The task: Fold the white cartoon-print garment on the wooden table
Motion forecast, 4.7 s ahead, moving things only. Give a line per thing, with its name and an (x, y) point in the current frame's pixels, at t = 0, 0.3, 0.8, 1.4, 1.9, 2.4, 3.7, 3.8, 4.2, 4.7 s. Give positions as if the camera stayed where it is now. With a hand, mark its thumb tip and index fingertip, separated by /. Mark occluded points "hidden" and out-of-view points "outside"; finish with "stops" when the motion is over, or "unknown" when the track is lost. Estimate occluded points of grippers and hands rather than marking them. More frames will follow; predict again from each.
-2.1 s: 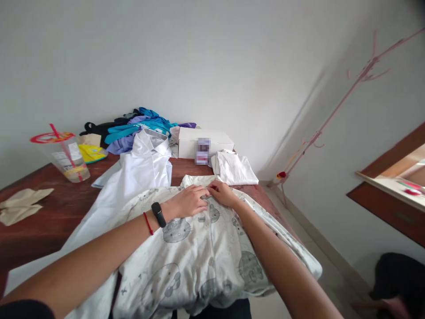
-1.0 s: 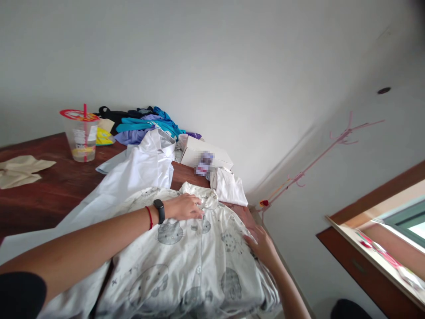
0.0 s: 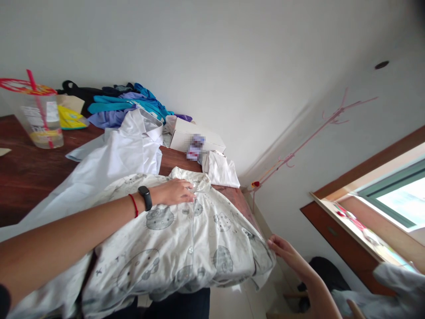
white cartoon-print shirt: (184, 236) (183, 236) (184, 235) (180, 238) (179, 230) (182, 222) (181, 234) (182, 237) (187, 246) (183, 243)
left hand: (193, 200)/(195, 199) (193, 200)/(195, 199) (193, 200)/(195, 199) (192, 200)/(196, 198) (192, 198)/(197, 197) (192, 199)/(199, 196) (209, 248)/(224, 219) (201, 242)/(218, 218) (174, 241)/(171, 242) (167, 227)/(161, 228)
right hand: (268, 241)/(273, 250) (268, 254)/(272, 259) (283, 205)/(285, 214) (214, 200)/(206, 198) (213, 194)/(207, 195) (212, 197)/(205, 196) (220, 187)/(217, 191) stops

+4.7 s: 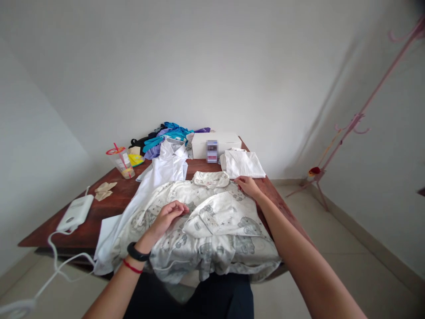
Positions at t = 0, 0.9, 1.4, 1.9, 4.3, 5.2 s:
left hand: (184, 211)/(182, 213) (194, 213)/(201, 208) (199, 220)/(206, 208) (150, 225)/(150, 225) unknown
right hand: (235, 180)/(235, 185) (234, 181)/(235, 186) (233, 181)/(236, 187) (234, 181)/(236, 186) (237, 178)/(247, 186) (245, 177)/(250, 184)

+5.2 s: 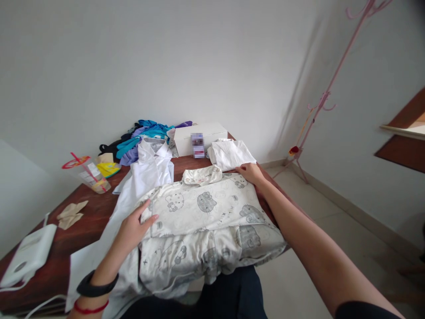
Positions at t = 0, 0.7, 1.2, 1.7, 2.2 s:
left hand: (155, 212)/(150, 200) (207, 214)/(208, 196) stops
right hand: (237, 168)/(243, 175) (251, 153)/(250, 161) (221, 181)/(222, 187) stops

